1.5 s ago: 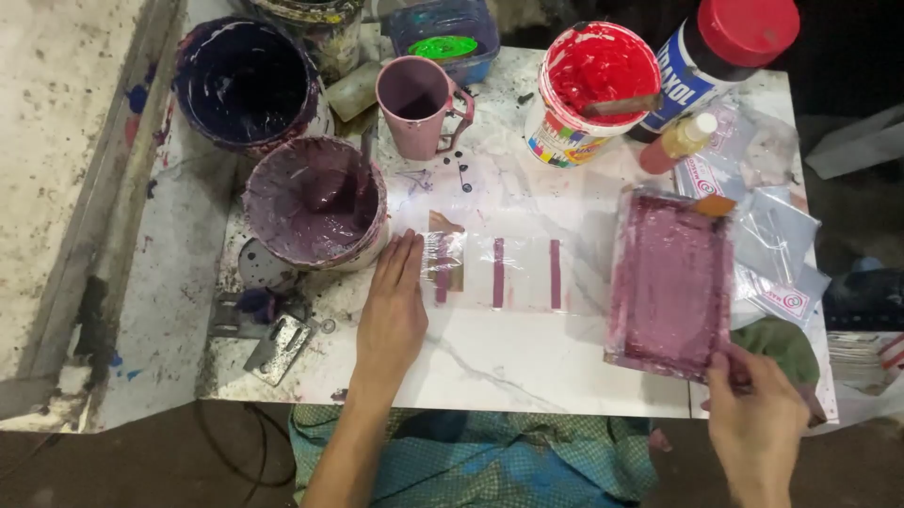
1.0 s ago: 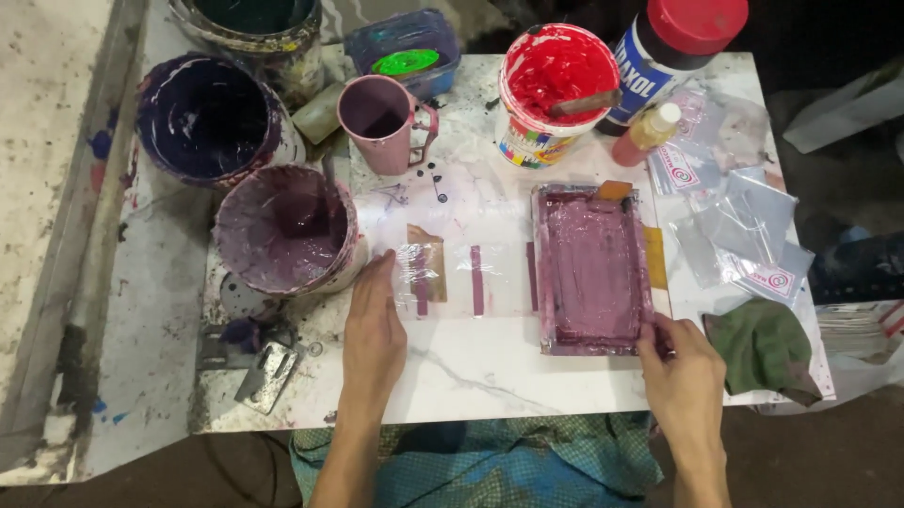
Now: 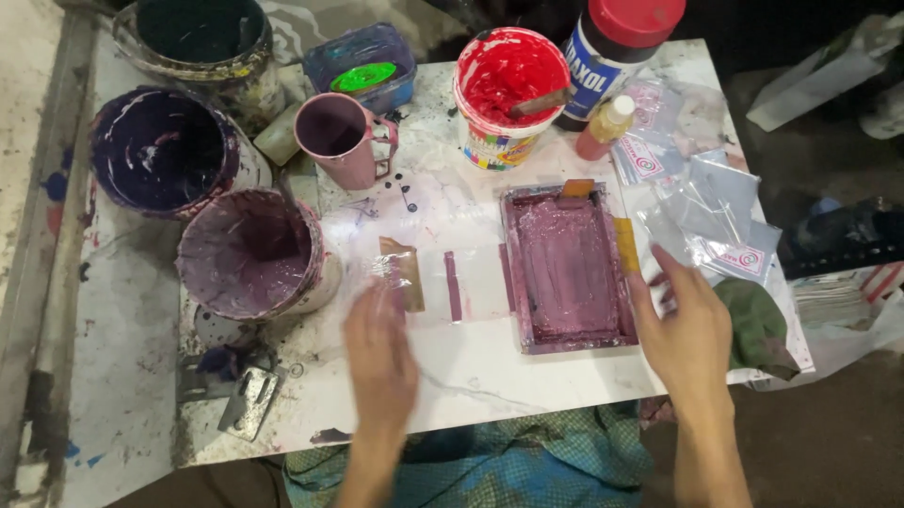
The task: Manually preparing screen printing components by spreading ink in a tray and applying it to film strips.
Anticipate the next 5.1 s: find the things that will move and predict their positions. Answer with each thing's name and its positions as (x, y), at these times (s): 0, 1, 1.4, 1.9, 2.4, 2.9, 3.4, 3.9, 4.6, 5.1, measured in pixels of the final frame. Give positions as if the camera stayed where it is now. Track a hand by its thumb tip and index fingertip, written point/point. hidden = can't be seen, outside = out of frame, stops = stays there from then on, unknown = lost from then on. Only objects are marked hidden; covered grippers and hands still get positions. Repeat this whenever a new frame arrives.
small orange squeegee: (576, 189) (568, 214) (561, 225) (563, 227) (569, 286) (571, 300) (559, 255) (579, 238) (560, 260) (582, 200)
left hand: (389, 321)/(386, 284) (601, 407)/(582, 347) (572, 395)/(582, 349) (574, 393)/(582, 350) (570, 392)/(580, 350) (573, 391)/(583, 352) (603, 403)/(583, 352) (616, 425)/(590, 351) (618, 427)/(592, 356) (626, 429)/(592, 354)
right hand: (634, 279)/(653, 248) (572, 227)/(569, 214) (588, 239)/(566, 228) (585, 238)/(566, 222) (596, 303)/(564, 284) (611, 323)/(579, 301) (593, 277)/(564, 259) (596, 252)/(576, 234) (598, 287)/(560, 259) (588, 199)/(572, 202)

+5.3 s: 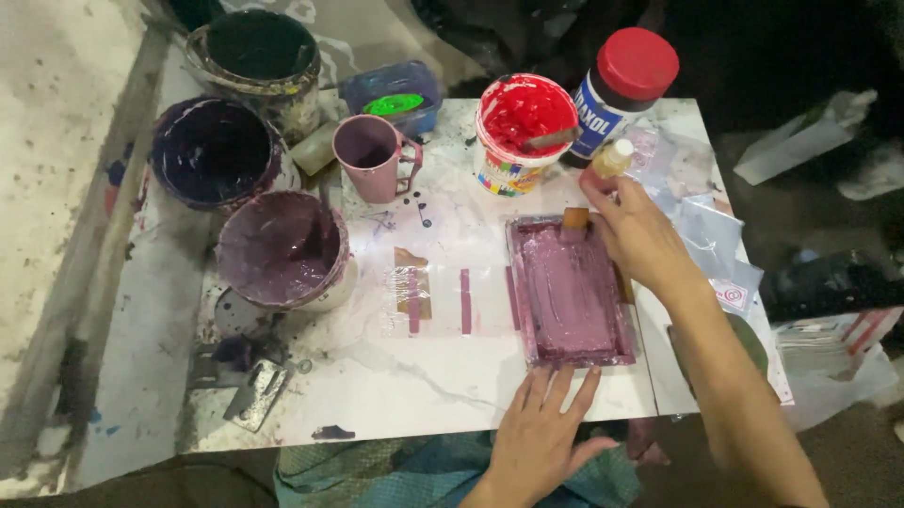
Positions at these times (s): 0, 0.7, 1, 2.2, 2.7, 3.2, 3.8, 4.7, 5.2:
pink ink-covered screen frame: (571, 291) (571, 291) (571, 291) (571, 291) (571, 291) (571, 291) (571, 291) (571, 291) (651, 296)
small orange squeegee: (575, 222) (575, 222) (575, 222) (575, 222) (575, 222) (575, 222) (575, 222) (575, 222) (651, 214)
green rag: (727, 350) (771, 451) (629, 471) (615, 437) (615, 443) (584, 433) (713, 429) (721, 345) (721, 345)
left hand: (618, 443)/(596, 370) (539, 400)/(684, 402) (576, 472)/(684, 398) (647, 469)/(651, 420) (589, 444)/(650, 396) (562, 404)/(574, 432) (512, 456)/(559, 427) (400, 331)/(387, 285) (387, 335)/(366, 288)
right hand: (595, 224)/(581, 180) (776, 465)/(782, 459) (638, 485)/(639, 455) (621, 427)/(602, 412) (622, 451)/(611, 417) (588, 443)/(602, 434) (790, 443)/(825, 429) (520, 366)/(631, 317) (628, 381)/(742, 325)

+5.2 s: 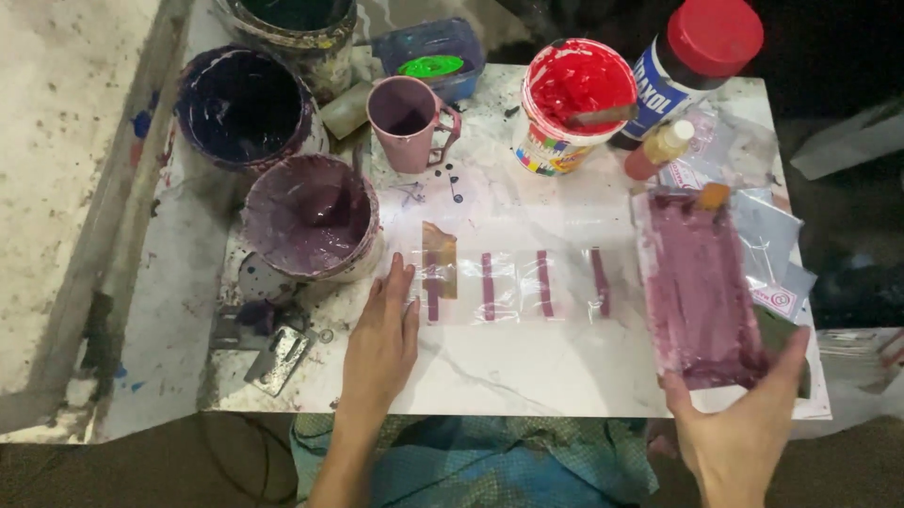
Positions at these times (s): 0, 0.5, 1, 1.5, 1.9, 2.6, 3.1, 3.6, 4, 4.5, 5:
pink ink-covered screen frame: (699, 288) (683, 299) (676, 281) (611, 279) (615, 278) (614, 281) (616, 279) (605, 276) (593, 279) (544, 290) (287, 209)
small orange squeegee: (713, 199) (694, 205) (689, 190) (613, 198) (616, 200) (616, 200) (618, 199) (613, 196) (605, 199) (550, 192) (257, 59)
clear film strip with purple stripes: (516, 285) (497, 309) (485, 311) (488, 315) (466, 314) (8, 197) hidden hidden hidden hidden hidden
left hand: (417, 307)/(399, 257) (382, 324)/(368, 289) (375, 331)/(380, 317) (340, 314)/(326, 261) (390, 325)/(375, 329) outside unknown
right hand: (670, 375)/(808, 329) (661, 393)/(789, 342) (657, 374)/(778, 322) (593, 363)/(698, 310) (595, 357)/(697, 308) (593, 356)/(696, 306) (591, 352)/(694, 306) (585, 355)/(690, 303) (568, 358)/(676, 308) (517, 385)/(637, 323) (471, 440)/(508, 283)

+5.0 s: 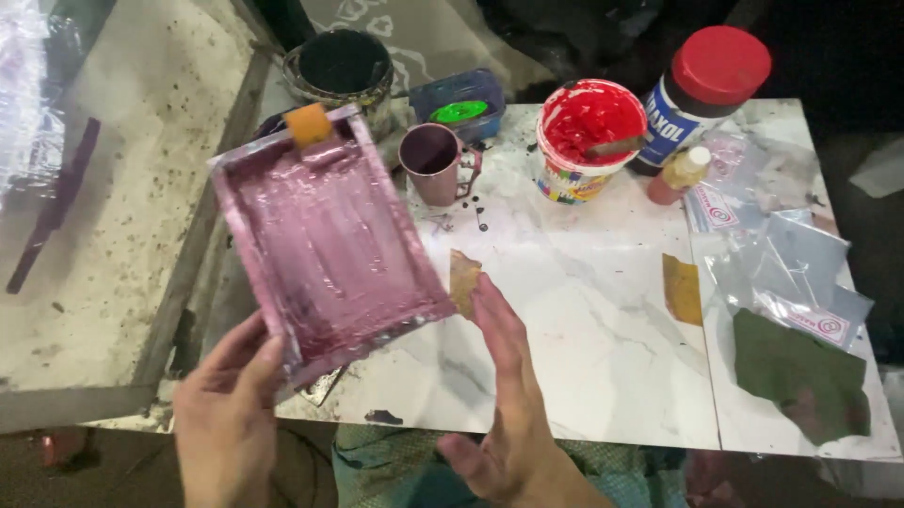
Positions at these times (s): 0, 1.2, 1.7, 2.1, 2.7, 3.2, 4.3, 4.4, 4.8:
small orange squeegee: (309, 127) (306, 160) (314, 149) (320, 158) stops
green rag: (801, 374) (595, 265) (573, 309) (593, 300) (512, 342) (497, 297) (642, 430) (715, 429) (802, 380)
left hand: (287, 344)/(273, 310) (273, 321)/(269, 303) (280, 317)/(273, 297) (277, 316)/(283, 300) (457, 429)/(455, 435) (502, 368)/(522, 355) (526, 411)/(527, 405) (522, 402)/(515, 400) (490, 376)/(480, 402)
right hand: (457, 431)/(497, 302) (578, 282)/(605, 230) (543, 337)/(575, 275) (576, 319)/(599, 267) (489, 396)/(492, 324) (474, 338)/(477, 280) (620, 435)/(615, 431) (687, 425)/(680, 437) (833, 307)/(870, 282)

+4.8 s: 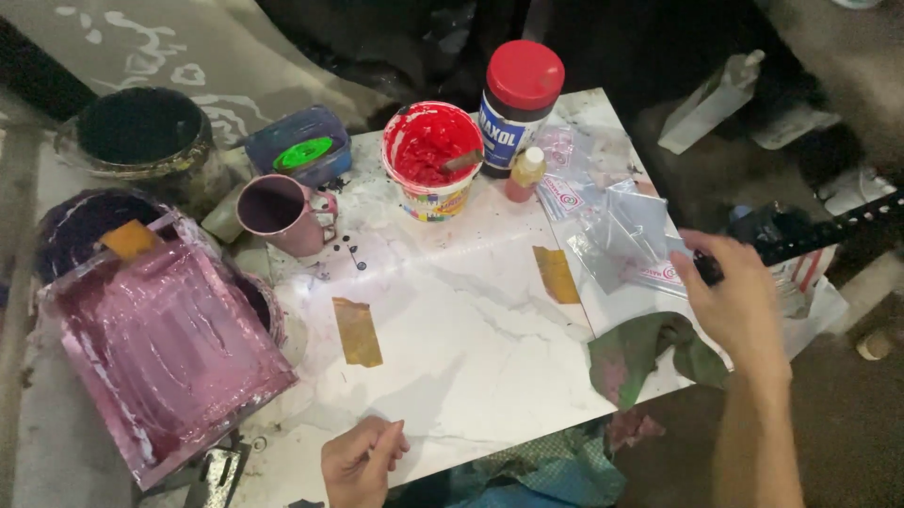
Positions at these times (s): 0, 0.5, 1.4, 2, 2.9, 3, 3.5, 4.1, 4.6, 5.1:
blank clear film strip: (629, 243) (649, 259) (499, 411) (530, 333) (461, 363) (461, 358) (440, 409) (461, 366) (451, 296) (448, 310)
left hand: (399, 420)/(397, 450) (402, 415)/(407, 435) (447, 416)/(424, 433) (363, 410)/(361, 413) (361, 415)/(361, 418) (359, 414)/(361, 415) (384, 436)/(388, 407) (362, 375)/(348, 350) (357, 323)/(350, 302) (402, 351)/(376, 312)
right hand: (664, 262)/(684, 233) (661, 277)/(685, 278) (585, 338)/(586, 328) (719, 261)/(729, 257) (619, 246)/(633, 220) (610, 246)/(626, 215) (475, 370)/(481, 341) (561, 311)/(558, 290) (545, 284)/(553, 262) (495, 330)/(506, 284)

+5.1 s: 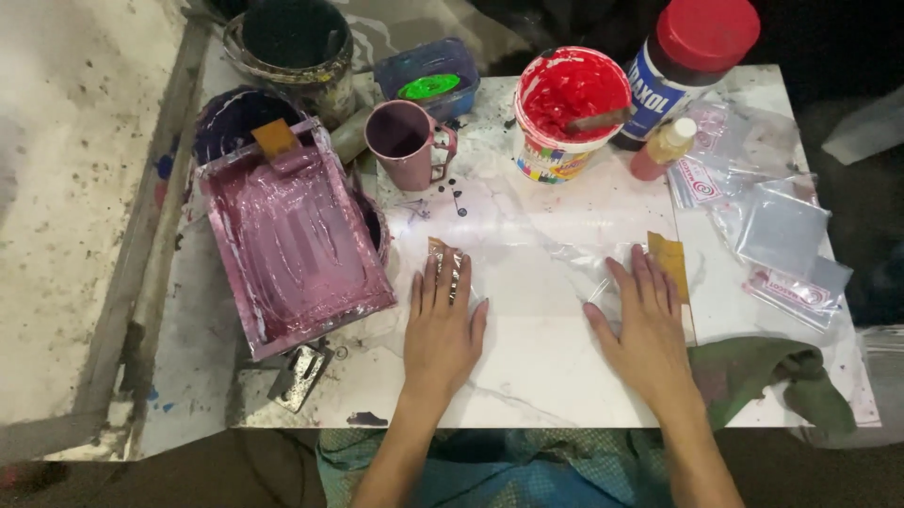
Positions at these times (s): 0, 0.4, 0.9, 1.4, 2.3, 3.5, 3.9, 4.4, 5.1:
blank clear film strip: (544, 275) (548, 278) (557, 247) (559, 293) (553, 295) (549, 286) (547, 284) (551, 282) (541, 283)
left hand: (486, 305)/(469, 260) (466, 281)/(453, 243) (453, 253)/(456, 238) (448, 308)/(465, 302) (459, 304)/(462, 296) (460, 305)/(462, 287) (466, 311)/(467, 289) stops
right hand: (587, 308)/(611, 264) (637, 274)/(648, 232) (660, 244)/(662, 236) (683, 328)/(662, 302) (651, 290)/(666, 269) (648, 293)/(649, 272) (637, 296)/(654, 281) (648, 298)/(658, 298) (611, 307)/(612, 289)

